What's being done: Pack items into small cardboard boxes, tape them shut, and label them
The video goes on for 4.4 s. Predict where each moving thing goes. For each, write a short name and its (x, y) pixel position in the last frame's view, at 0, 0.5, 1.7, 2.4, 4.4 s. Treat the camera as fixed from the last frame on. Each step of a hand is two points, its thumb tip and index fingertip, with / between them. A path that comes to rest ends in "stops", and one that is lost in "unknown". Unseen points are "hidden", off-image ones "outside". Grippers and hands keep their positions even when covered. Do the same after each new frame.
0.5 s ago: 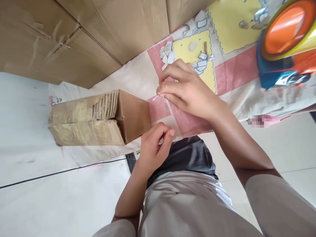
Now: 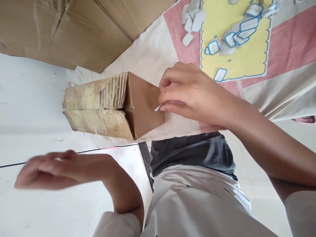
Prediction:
taped cardboard box with torn top: (111, 107) (109, 108) (109, 109) (108, 117) hidden
small blue-edged label: (157, 108) (152, 113) (152, 111) (151, 116) hidden
right hand: (159, 108)/(162, 107) (154, 109)/(156, 109) (159, 129)/(150, 106) (154, 144)/(150, 113) unknown

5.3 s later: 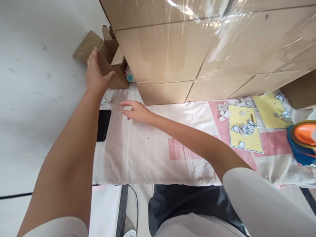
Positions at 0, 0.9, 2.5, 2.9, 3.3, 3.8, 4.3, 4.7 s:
plain small cardboard box: (105, 59) (155, 158) hidden (183, 129) (185, 126) (185, 130) (189, 134) (188, 132)
pink and white pouch: (129, 74) (129, 74) hidden (128, 77) (163, 99) (212, 130) (191, 131) (191, 130)
left hand: (117, 78)/(96, 51) (104, 205)/(106, 199) unknown
right hand: (123, 112)/(119, 105) (182, 156)/(174, 121) unknown

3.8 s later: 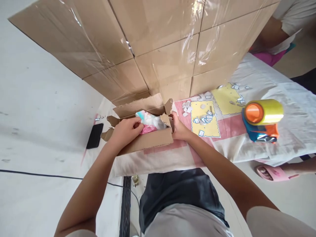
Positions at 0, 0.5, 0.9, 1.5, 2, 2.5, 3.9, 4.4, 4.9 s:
plain small cardboard box: (142, 126) (143, 128) (143, 127) (143, 129) (142, 126) (151, 122) (157, 132) (155, 133) (155, 133)
tape dispenser with yellow roll: (262, 120) (262, 120) (262, 120) (262, 120) (262, 120) (262, 120) (243, 124) (204, 150) (212, 137)
left hand: (142, 125)/(135, 130) (142, 131)/(137, 125) (139, 131)/(139, 127) (142, 130)/(142, 125) (118, 136)/(98, 128) (132, 133)/(113, 119) (151, 143)/(151, 130) (213, 176)/(212, 173) (213, 183)/(215, 193)
right hand: (162, 138)/(165, 112) (162, 139)/(165, 111) (162, 139)/(165, 111) (164, 138)/(164, 111) (167, 132)/(162, 110) (179, 129)/(170, 110) (238, 128)/(245, 124) (227, 161)/(205, 151) (238, 144)/(219, 147)

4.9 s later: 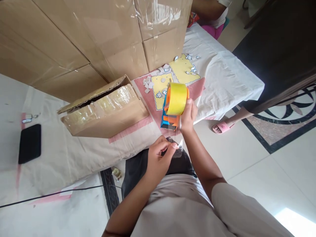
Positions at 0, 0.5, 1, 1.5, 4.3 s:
tape dispenser with yellow roll: (174, 107) (172, 110) (169, 113) hidden hidden
strip of clear tape: (175, 142) (167, 146) (169, 149) hidden hidden
left hand: (174, 142)/(177, 150) (165, 148)/(169, 154) (168, 150)/(170, 157) (145, 145)/(135, 127) (116, 153)/(110, 150)
right hand: (188, 101)/(177, 111) (185, 104)/(175, 114) (187, 102)/(164, 105) unknown

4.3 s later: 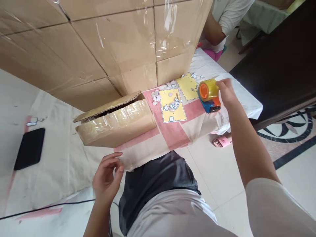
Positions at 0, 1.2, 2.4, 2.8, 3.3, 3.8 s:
small blue-edged label: (171, 118) hidden hidden (171, 118) (154, 111) (150, 113)
left hand: (122, 165)/(118, 161) (121, 140)/(114, 125) (170, 119)/(171, 119) (170, 120)/(171, 117) (110, 129)/(109, 114) (111, 132)/(111, 116)

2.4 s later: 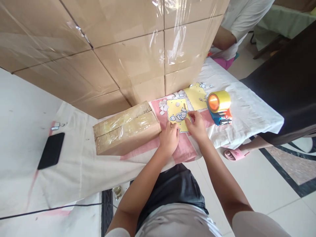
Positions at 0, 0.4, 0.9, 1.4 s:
small blue-edged label: hidden (178, 130) (160, 123) (157, 125)
left hand: (177, 130)/(178, 130) (177, 132)/(177, 129) (118, 140)/(118, 126) (119, 143)/(120, 127)
right hand: (186, 119)/(187, 114) (179, 126)/(178, 127) (159, 119)/(161, 124) (155, 123)/(158, 127)

